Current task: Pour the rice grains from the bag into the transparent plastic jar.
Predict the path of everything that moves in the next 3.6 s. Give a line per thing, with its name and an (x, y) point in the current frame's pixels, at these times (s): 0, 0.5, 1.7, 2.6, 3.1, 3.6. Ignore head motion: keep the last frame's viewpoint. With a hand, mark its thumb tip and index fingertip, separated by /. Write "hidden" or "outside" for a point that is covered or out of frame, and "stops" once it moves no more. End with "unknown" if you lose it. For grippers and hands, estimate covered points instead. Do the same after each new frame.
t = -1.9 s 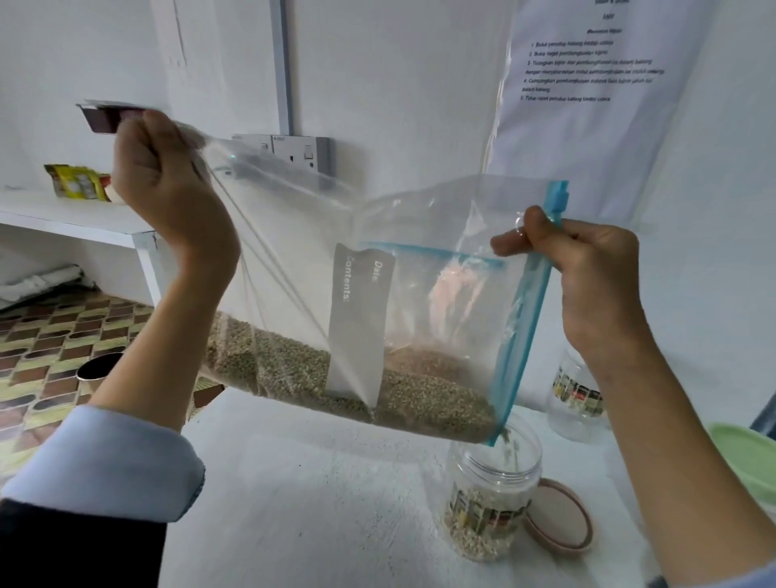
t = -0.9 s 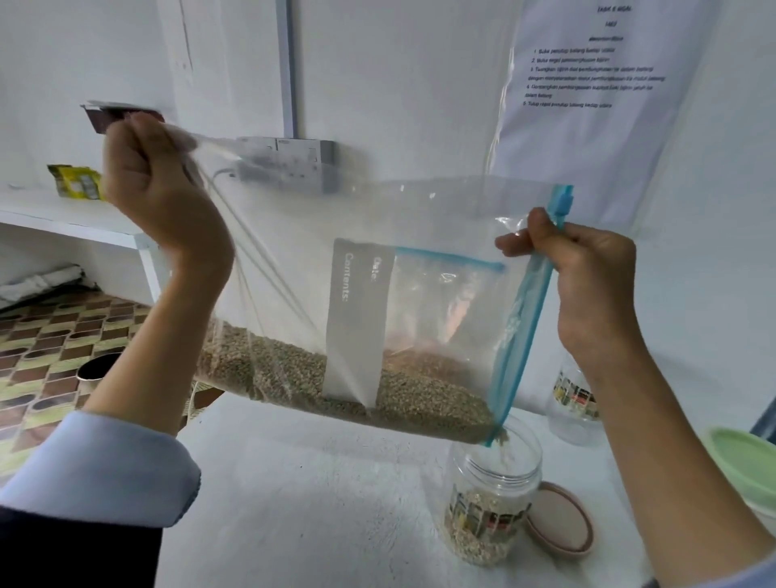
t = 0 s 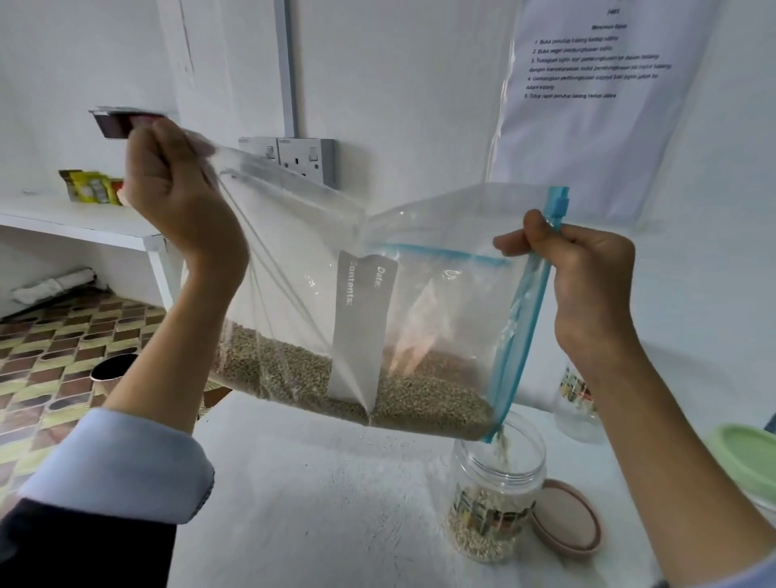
left hand: (154, 115)/(180, 142) (151, 113)/(174, 143) (162, 122)/(174, 145) (141, 115)/(160, 145) unknown
right hand: (529, 208)/(510, 231) (558, 205)/(532, 231) (539, 208)/(518, 230) (546, 209)/(525, 231) (529, 203)/(510, 226) (526, 204)/(507, 229)

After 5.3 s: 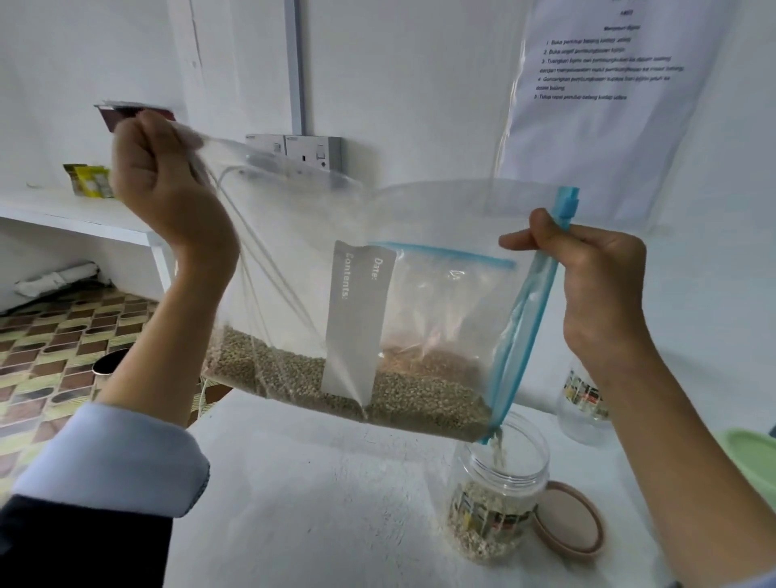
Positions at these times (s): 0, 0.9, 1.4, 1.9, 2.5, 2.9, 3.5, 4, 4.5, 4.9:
right hand: (538, 205)/(519, 227) (543, 199)/(521, 221) (539, 203)/(518, 224) (527, 204)/(508, 226) (538, 205)/(517, 229) (551, 204)/(525, 233) (543, 211)/(522, 241) (555, 208)/(532, 231) (538, 211)/(522, 237) (554, 206)/(535, 235)

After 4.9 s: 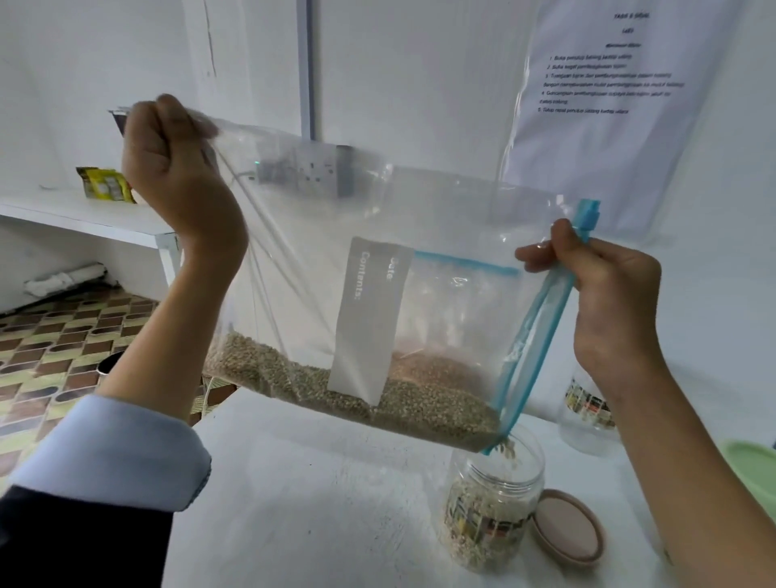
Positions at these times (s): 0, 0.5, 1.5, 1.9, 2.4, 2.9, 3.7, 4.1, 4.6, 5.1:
left hand: (173, 102)/(189, 131) (148, 86)/(180, 118) (175, 95)/(189, 124) (176, 96)/(194, 126) (175, 93)/(197, 123) (169, 88)/(193, 122) (183, 97)/(205, 127) (184, 99)/(202, 128) (159, 80)/(190, 121) (159, 79)/(191, 120)
right hand: (555, 216)/(536, 243) (542, 215)/(526, 238) (551, 216)/(532, 237) (556, 214)/(535, 234) (545, 218)/(528, 237) (551, 216)/(534, 236) (546, 229)/(530, 247) (554, 232)/(540, 254) (557, 219)/(541, 244) (549, 225)/(534, 243)

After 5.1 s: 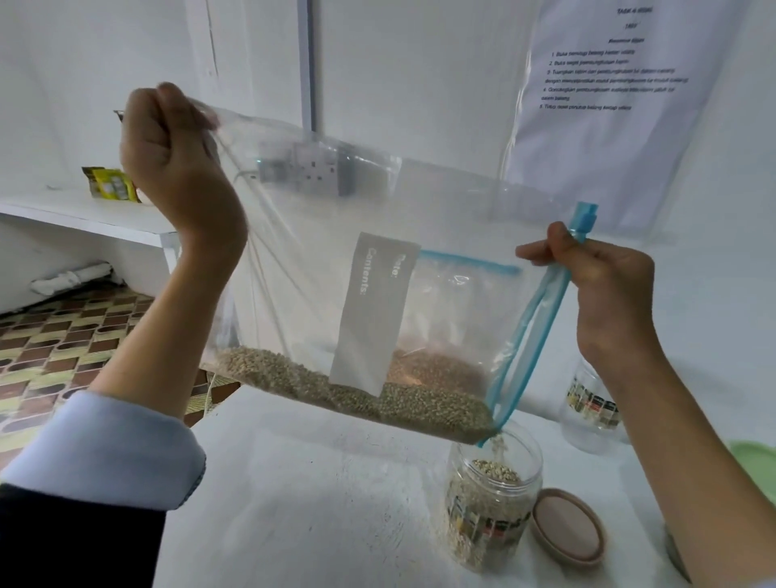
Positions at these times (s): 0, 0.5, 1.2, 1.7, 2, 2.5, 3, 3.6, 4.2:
large clear zip bag of rice grains with blue zipper: (373, 296) (377, 301) (384, 303) (380, 303) (377, 302) (384, 294) (393, 299) stops
left hand: (157, 78)/(189, 119) (188, 97)/(203, 125) (195, 97)/(211, 126) (188, 95)/(199, 123) (173, 78)/(201, 118) (190, 92)/(211, 117) (208, 72)/(235, 108) (207, 65)/(230, 100) (218, 75)/(240, 107)
right hand: (548, 222)/(533, 241) (544, 229)/(529, 252) (569, 233)/(550, 255) (564, 236)/(543, 260) (553, 232)/(534, 257) (561, 227)/(540, 247) (576, 238)/(553, 262) (576, 241)/(553, 268) (586, 244)/(559, 268)

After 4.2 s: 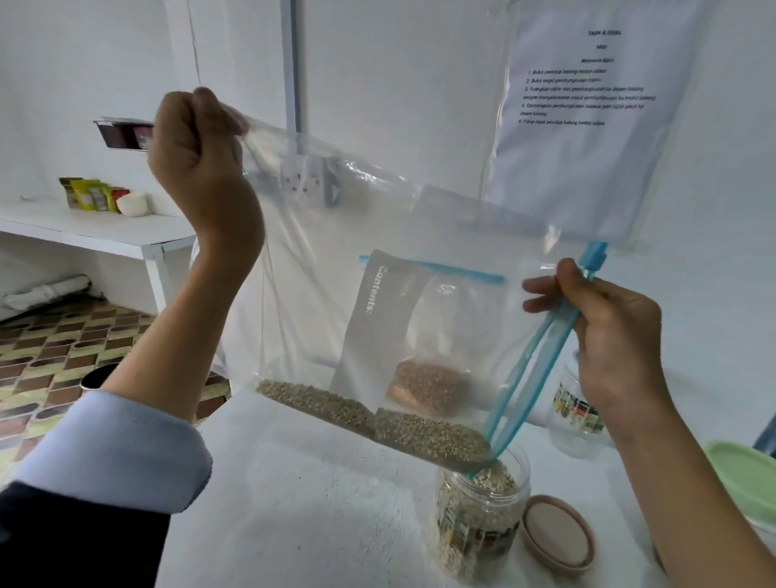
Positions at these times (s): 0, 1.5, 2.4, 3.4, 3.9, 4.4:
large clear zip bag of rice grains with blue zipper: (380, 315) (379, 311) (387, 311) (386, 309) (394, 310) (393, 313)
left hand: (201, 93)/(224, 125) (201, 98)/(222, 130) (199, 85)/(227, 122) (205, 74)/(232, 110) (224, 93)/(251, 129) (222, 94)/(246, 126)
right hand: (565, 255)/(540, 280) (527, 288)/(517, 297) (546, 293)/(531, 307) (534, 287)/(519, 292) (546, 290)/(531, 302) (550, 298)/(534, 316)

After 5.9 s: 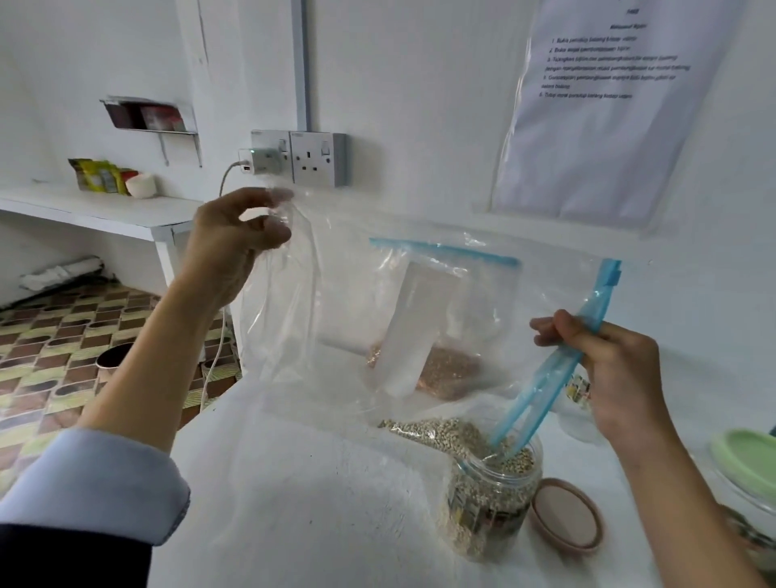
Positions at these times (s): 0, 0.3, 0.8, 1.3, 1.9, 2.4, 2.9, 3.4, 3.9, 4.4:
large clear zip bag of rice grains with blue zipper: (405, 332) (415, 328) (425, 324) (430, 324) (435, 337) (436, 337) (438, 340) (444, 351) stops
left hand: (284, 240)/(288, 199) (282, 234)/(284, 238) (306, 271)/(291, 241) (327, 286)/(307, 262) (279, 276)/(296, 295) (277, 319)/(276, 299) (263, 299)/(272, 309) (295, 344)/(296, 307) (288, 338)/(296, 300) (284, 342)/(290, 309)
right hand: (560, 311)/(544, 327) (560, 313)/(544, 330) (560, 319)/(553, 335) (562, 325)/(553, 332) (567, 329)/(558, 337) (567, 331)/(560, 339) (575, 333)/(568, 339) stops

